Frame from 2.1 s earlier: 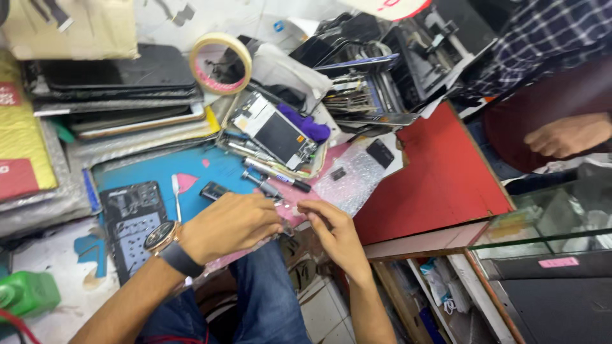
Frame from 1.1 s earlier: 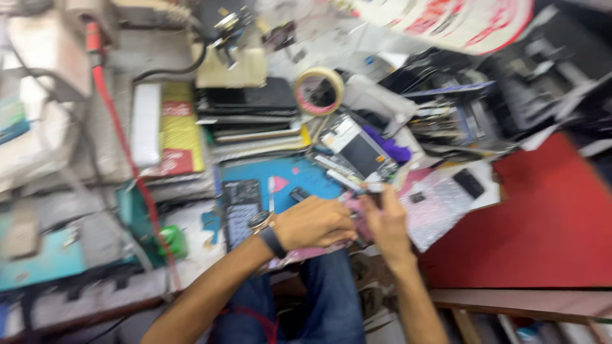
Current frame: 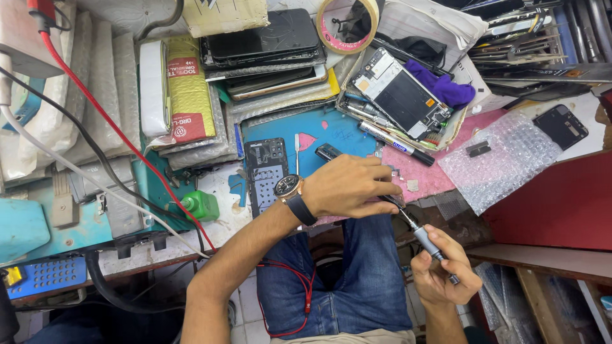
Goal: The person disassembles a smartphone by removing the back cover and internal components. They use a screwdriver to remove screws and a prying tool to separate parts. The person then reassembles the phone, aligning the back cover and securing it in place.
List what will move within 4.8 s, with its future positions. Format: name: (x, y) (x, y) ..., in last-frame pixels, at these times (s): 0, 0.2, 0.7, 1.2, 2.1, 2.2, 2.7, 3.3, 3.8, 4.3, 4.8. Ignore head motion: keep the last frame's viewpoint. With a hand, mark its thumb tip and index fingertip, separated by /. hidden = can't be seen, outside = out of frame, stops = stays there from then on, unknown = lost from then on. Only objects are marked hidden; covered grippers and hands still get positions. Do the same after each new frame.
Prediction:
black smartphone with exposed internals: (356, 176) (355, 177) (355, 180) (348, 177) (354, 182) (358, 187) (371, 303) outside outside stops
grey precision screwdriver: (427, 243) (447, 252) (407, 226) (428, 197) (381, 127) (381, 127) (381, 127) (381, 127) (381, 127) hidden hidden
left hand: (393, 211)/(392, 195) (394, 215)/(391, 202) (391, 207)/(384, 197) (373, 221)/(388, 179) (373, 219)/(407, 175) (377, 224)/(409, 171) outside/(369, 276) outside/(335, 330) outside/(338, 337) outside/(340, 343) outside/(334, 337)
right hand: (423, 246)/(449, 259) (449, 250)/(482, 256) (393, 220)/(397, 194) (417, 199)/(426, 174) (417, 219)/(434, 197) (399, 240)/(419, 198) (352, 339)/(379, 261) outside/(339, 327) outside/(339, 333) stops

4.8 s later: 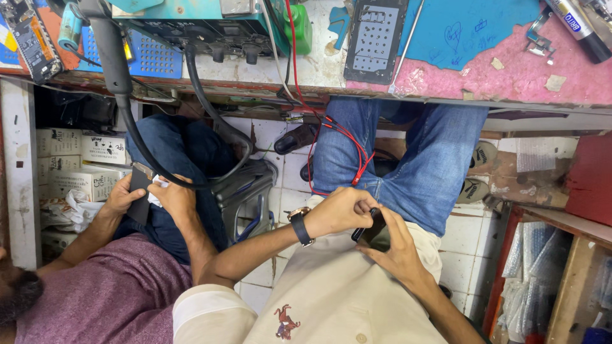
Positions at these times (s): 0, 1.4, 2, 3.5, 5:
black smartphone with exposed internals: (373, 230) (386, 225) (386, 225) (382, 222) (380, 223)
left hand: (371, 219)/(375, 208) (384, 204)/(388, 184) (381, 216)/(381, 201) (366, 214)/(368, 199) (367, 203)/(366, 199)
right hand: (359, 249)/(379, 206) (376, 232)/(386, 196) (377, 232)/(386, 198) (366, 228)/(386, 197) (367, 229)/(380, 198)

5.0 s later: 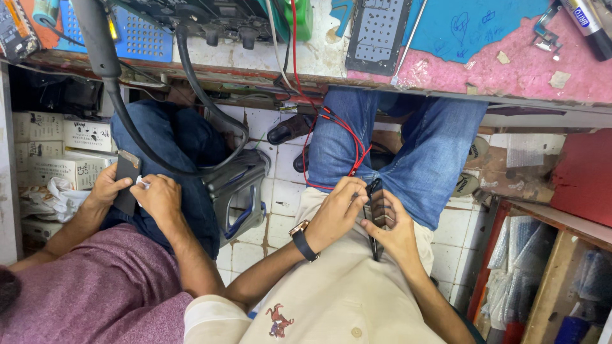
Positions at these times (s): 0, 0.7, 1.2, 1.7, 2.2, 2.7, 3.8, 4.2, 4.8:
black smartphone with exposed internals: (376, 218) (393, 218) (383, 230) (372, 265) (367, 266) (366, 269) (357, 243) (355, 255) (350, 258)
left hand: (364, 197)/(363, 193) (376, 45)/(379, 35) (376, 203)/(385, 186) (355, 264)/(361, 251) (353, 267)/(360, 257) (357, 274)/(360, 257) (351, 234)/(350, 229) (348, 256)/(344, 247) (337, 254)/(339, 248)
right hand: (362, 223)/(376, 191) (418, 216)/(383, 188) (407, 237)/(375, 209) (383, 272)/(377, 252) (381, 268)/(375, 255) (378, 273)/(371, 257) (366, 252)/(359, 239) (358, 262)/(351, 248) (362, 268)/(353, 252)

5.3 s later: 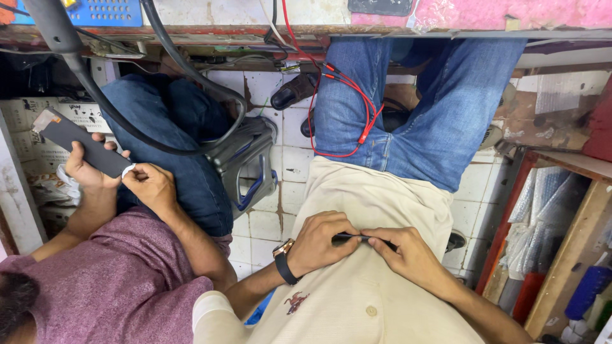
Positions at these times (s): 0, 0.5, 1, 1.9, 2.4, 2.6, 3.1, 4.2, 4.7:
black smartphone with exposed internals: (363, 239) (375, 242) (372, 240) (379, 232) (389, 236) (388, 239) (382, 236) (381, 192) (391, 217)
left hand: (357, 241)/(354, 235) (364, 244)/(364, 238) (361, 243)/(361, 237) (374, 232)/(368, 228) (375, 245)/(379, 226) (381, 243)/(380, 230) (374, 241)/(372, 229) (359, 195)/(364, 205) (383, 219)/(384, 202)
right hand: (372, 242)/(364, 232) (378, 245)/(372, 233) (388, 252)/(377, 234) (384, 234)/(376, 227) (397, 243)/(394, 224) (390, 245)/(389, 226) (387, 242)/(384, 224) (390, 234)/(391, 213) (399, 220)/(397, 206)

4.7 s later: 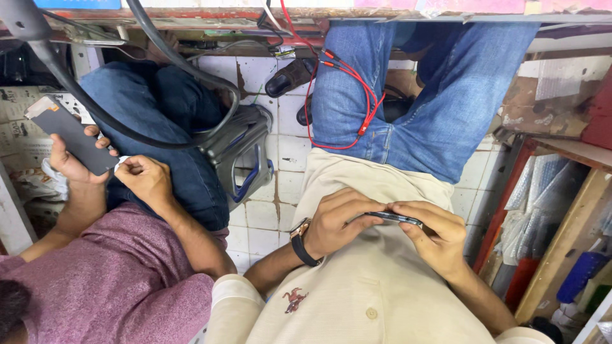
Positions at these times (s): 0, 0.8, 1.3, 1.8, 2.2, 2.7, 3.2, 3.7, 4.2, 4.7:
black smartphone with exposed internals: (392, 219) (373, 210) (364, 216) (366, 217) (368, 223) (381, 226) (378, 224) (368, 228) (381, 236) (383, 239)
left hand: (383, 222)/(385, 204) (351, 217)/(348, 205) (354, 213)/(350, 202) (355, 208)/(353, 198) (357, 214)/(357, 204) (368, 206)/(371, 198) (371, 203)/(375, 195) (376, 196)/(378, 196) (400, 207)/(403, 204) (403, 213)/(405, 209)
right hand: (400, 220)/(398, 206) (420, 230)/(427, 195) (390, 225)/(382, 213) (384, 224)/(380, 213) (386, 230)/(383, 203) (392, 225)/(355, 194) (390, 222)/(356, 201) (388, 229)/(364, 192) (400, 237)/(380, 198) (401, 238)/(383, 205)

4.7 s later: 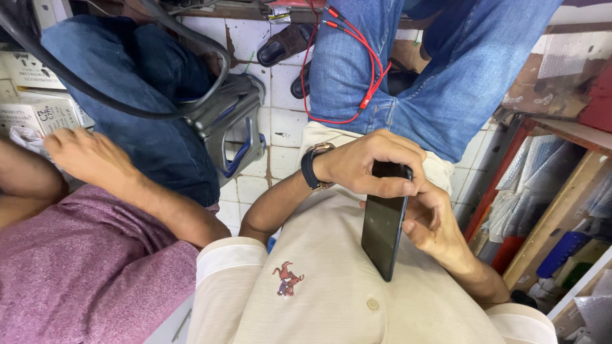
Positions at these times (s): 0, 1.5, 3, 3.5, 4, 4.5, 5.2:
black smartphone with exposed internals: (385, 220) (385, 221) (382, 241) (391, 243) (395, 244) (392, 244) (386, 234)
left hand: (411, 192)/(411, 188) (412, 194)/(408, 187) (382, 254)/(388, 240) (385, 248)/(387, 233) (386, 246)/(390, 233) (387, 245)/(391, 229) (394, 239)/(404, 226)
right hand: (404, 218)/(385, 184) (397, 242)/(406, 226) (398, 251)/(394, 242) (396, 248)/(406, 242) (394, 251)/(406, 242) (411, 252)/(406, 238) (407, 243)/(396, 236)

